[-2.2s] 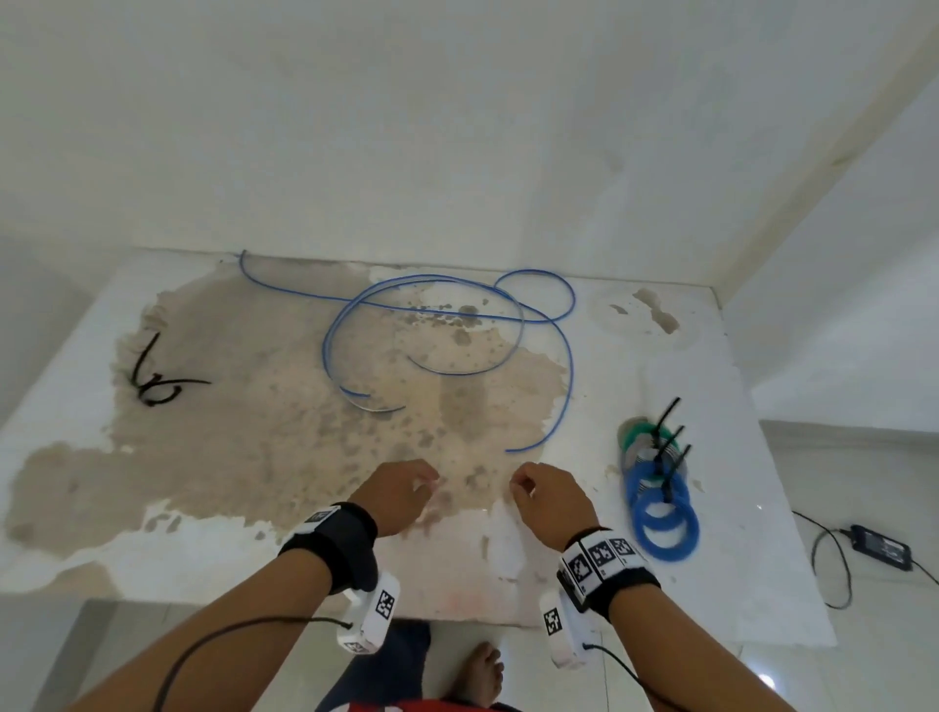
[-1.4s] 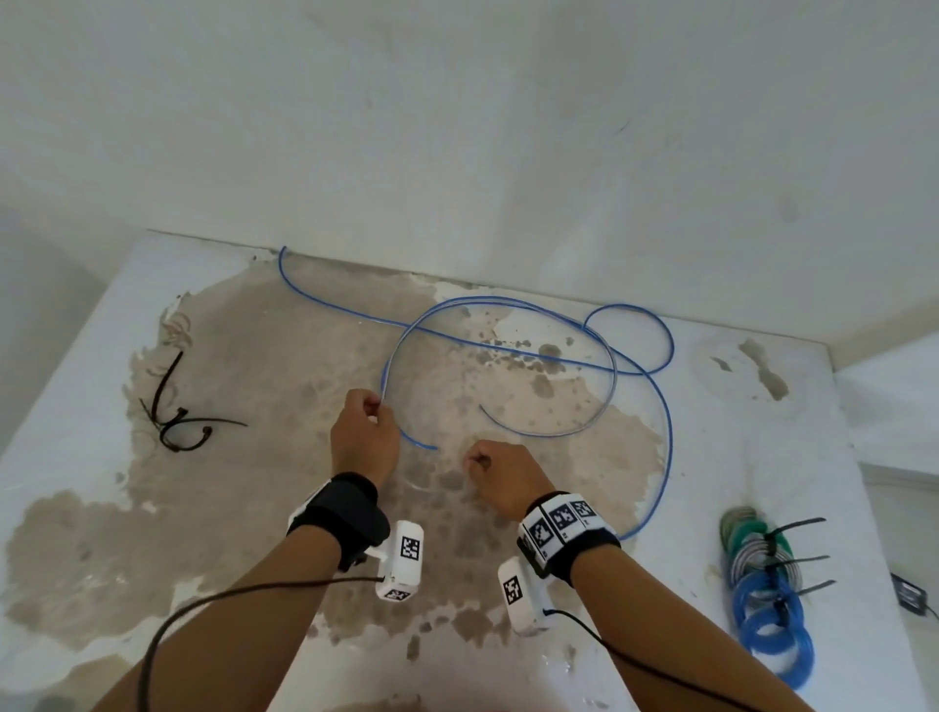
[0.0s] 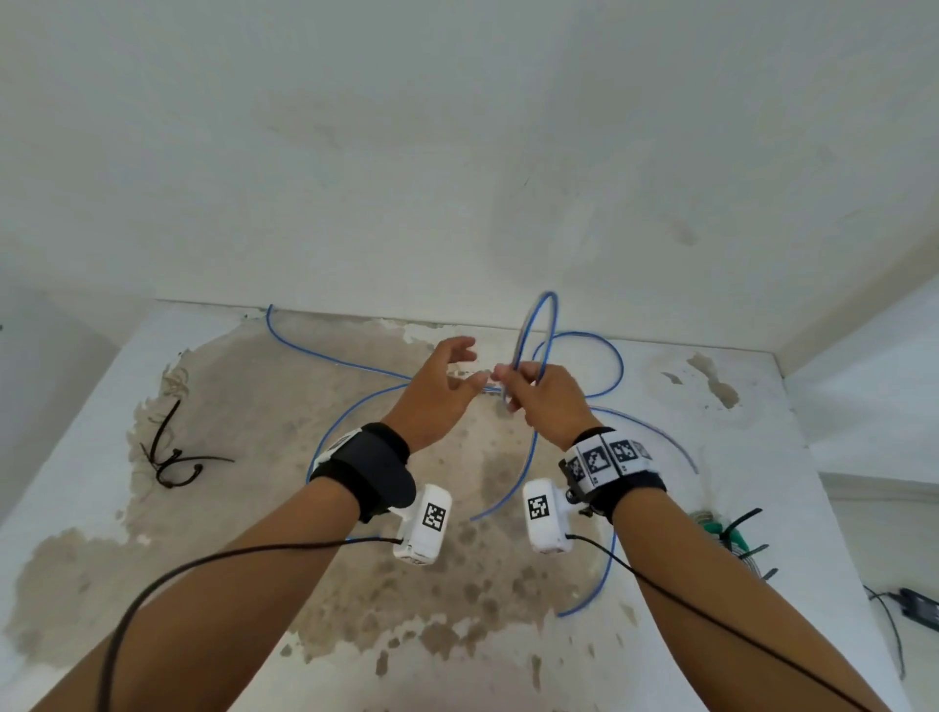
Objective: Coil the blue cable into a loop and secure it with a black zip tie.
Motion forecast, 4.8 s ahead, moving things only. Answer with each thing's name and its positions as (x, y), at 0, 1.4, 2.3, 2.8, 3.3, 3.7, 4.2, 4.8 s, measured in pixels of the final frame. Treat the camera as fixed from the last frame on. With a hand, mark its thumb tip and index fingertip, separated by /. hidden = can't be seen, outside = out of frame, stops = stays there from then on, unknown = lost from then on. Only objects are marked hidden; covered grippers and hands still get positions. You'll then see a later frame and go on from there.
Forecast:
blue cable: (528, 374) (467, 390) (369, 458) (379, 479) (360, 490) (369, 468) (338, 486) (365, 464)
left hand: (483, 373)/(482, 343) (403, 406)/(419, 409) (356, 441)/(335, 473) (322, 443)/(309, 395) (337, 399)/(335, 434) (317, 397)/(318, 436) (340, 406)/(327, 454) (322, 409)/(347, 429)
right hand: (497, 365)/(497, 392) (519, 399)/(504, 416) (373, 436)/(363, 450) (405, 416)/(421, 441) (355, 425)/(374, 451) (366, 407)/(376, 432) (344, 432)/(343, 443) (366, 416)/(370, 424)

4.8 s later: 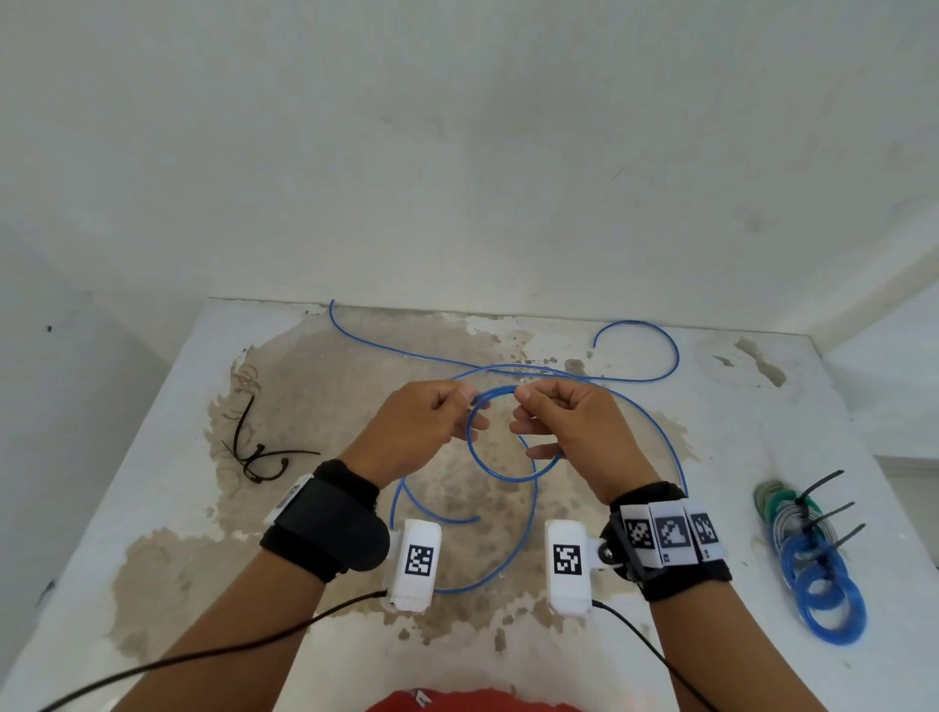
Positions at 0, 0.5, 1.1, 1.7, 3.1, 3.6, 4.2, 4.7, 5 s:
blue cable: (511, 437) (497, 438) (453, 340) (455, 355) (455, 360) (453, 371) (501, 408) (516, 429) (521, 429)
left hand: (468, 386)/(487, 405) (484, 378)/(487, 411) (403, 316)/(424, 333) (395, 332)/(417, 338) (396, 322)/(415, 338) (396, 314)/(414, 332) (507, 376)/(505, 410) (525, 343)/(540, 407) (512, 351)/(526, 412)
right hand: (518, 390)/(515, 398) (517, 391)/(507, 400) (461, 443)/(452, 484) (537, 380)/(509, 382) (547, 373)/(529, 382) (554, 377)/(533, 390) (532, 322)/(503, 325) (566, 322)/(494, 333) (546, 388)/(529, 413)

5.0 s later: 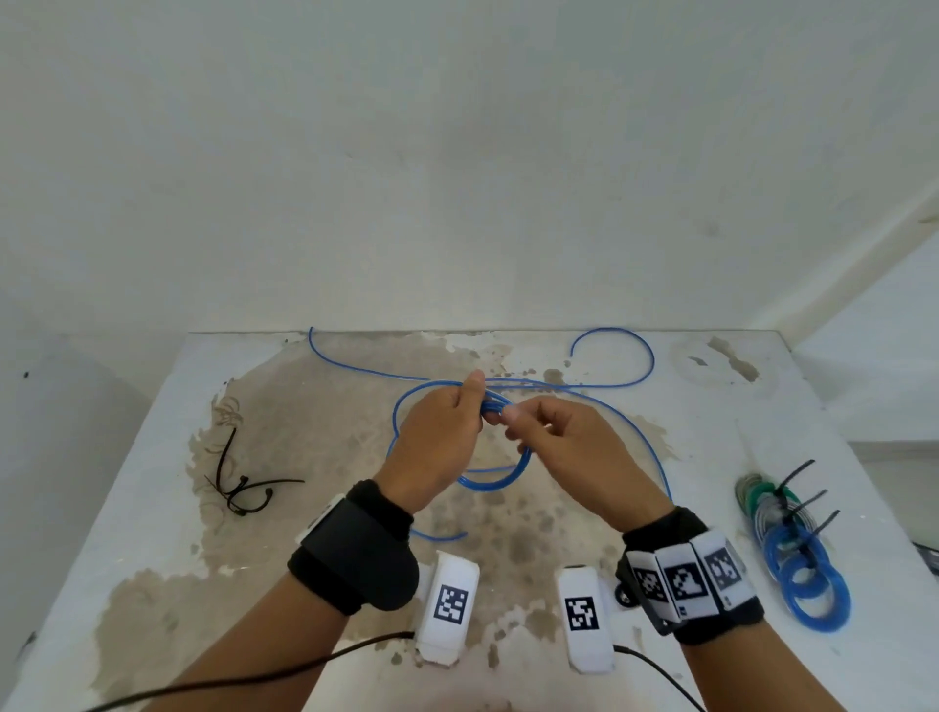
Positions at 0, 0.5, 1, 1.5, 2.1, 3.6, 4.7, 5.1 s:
blue cable: (490, 443) (524, 459) (578, 452) (574, 451) (512, 343) (555, 426) (591, 475) (582, 461)
left hand: (478, 367)/(495, 426) (498, 400)/(513, 468) (553, 413)/(570, 405) (557, 423)/(562, 419) (481, 346)/(494, 342) (531, 418)/(537, 411) (554, 414)/(549, 418) (559, 436)/(564, 434)
right hand: (511, 401)/(498, 426) (535, 422)/(533, 442) (581, 406)/(573, 415) (570, 404)/(561, 413) (560, 407)/(546, 455) (605, 368)/(572, 370) (578, 430)/(599, 459) (574, 413)/(575, 440)

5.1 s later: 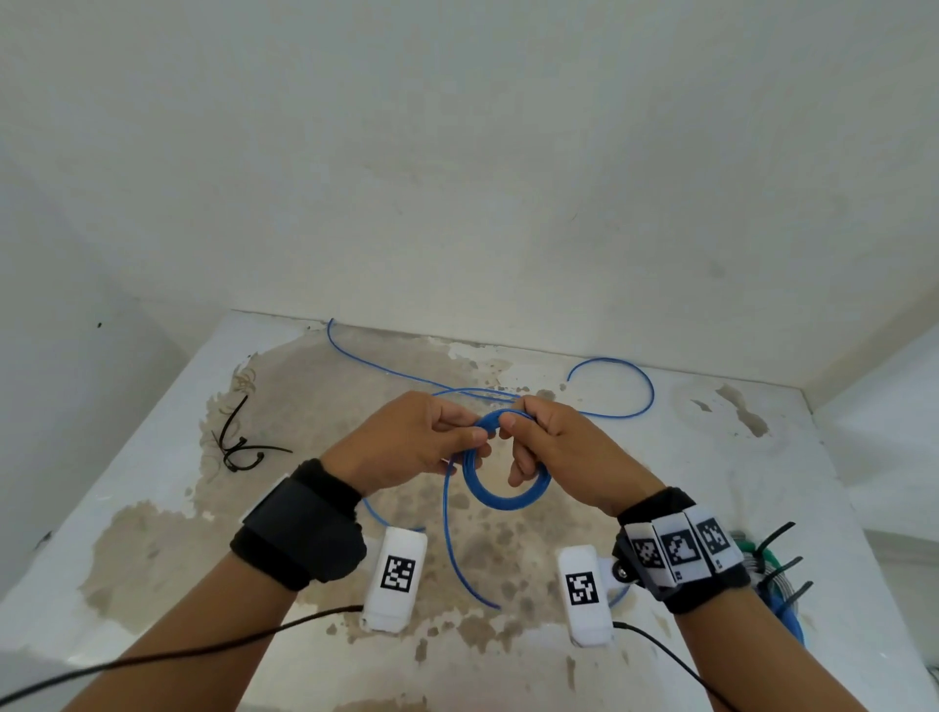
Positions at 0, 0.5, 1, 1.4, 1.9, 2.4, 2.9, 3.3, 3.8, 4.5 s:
blue cable: (506, 461) (506, 461) (506, 461) (503, 458) (490, 432) (450, 348) (428, 343) (471, 380) (486, 424) (451, 381)
left hand: (486, 432)/(496, 433) (484, 434)/(497, 436) (485, 438)/(496, 440) (481, 435)/(493, 437) (465, 414)/(477, 415) (423, 354)/(437, 351) (407, 348)/(417, 348) (443, 377)/(459, 380) (460, 410)/(472, 409) (425, 379)/(439, 382)
right hand: (505, 414)/(505, 441) (509, 427)/(500, 439) (512, 427)/(498, 434) (517, 420)/(500, 434) (510, 415)/(495, 417) (516, 398)/(486, 406) (517, 394)/(493, 414) (556, 382)/(533, 383) (517, 391)/(499, 396) (547, 375)/(524, 385)

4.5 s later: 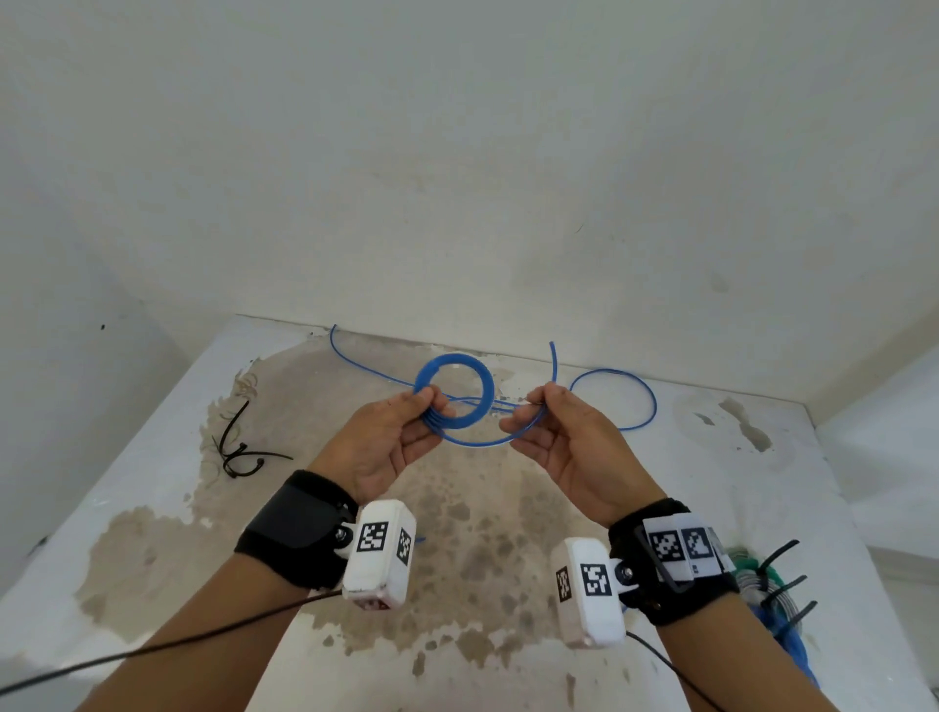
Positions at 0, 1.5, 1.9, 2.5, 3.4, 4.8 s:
blue cable: (455, 392) (481, 458) (476, 475) (469, 476) (473, 478) (307, 448)
left hand: (428, 390)/(443, 393) (462, 440)/(471, 445) (462, 449)/(468, 458) (460, 410)/(464, 445) (466, 412)/(471, 426) (308, 401)/(310, 415)
right hand: (552, 388)/(529, 398) (498, 402)/(492, 401) (486, 436)/(474, 421) (478, 449)/(468, 431) (483, 440)/(467, 449) (316, 452)/(314, 452)

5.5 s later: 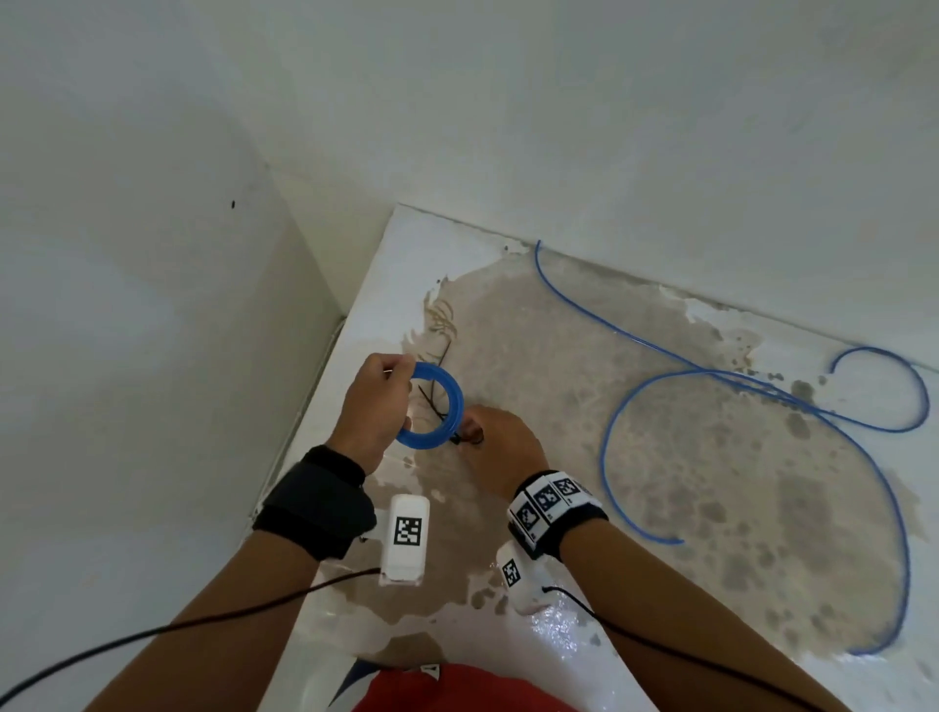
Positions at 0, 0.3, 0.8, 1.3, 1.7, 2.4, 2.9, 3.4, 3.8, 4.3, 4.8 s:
blue cable: (425, 405) (476, 412) (710, 495) (887, 544) (915, 541) outside outside outside outside outside outside
black zip tie: (452, 427) (549, 390) (825, 480) outside outside outside outside outside outside outside outside
left hand: (407, 355)/(413, 363) (459, 357)/(467, 375) (716, 432)/(707, 454) (896, 474)/(880, 492) (922, 474)/(925, 488) outside outside outside outside outside outside
right hand: (465, 441)/(456, 432) (548, 424)/(542, 419) (831, 507)/(806, 501) (936, 559)/(933, 549) outside outside outside outside outside outside outside

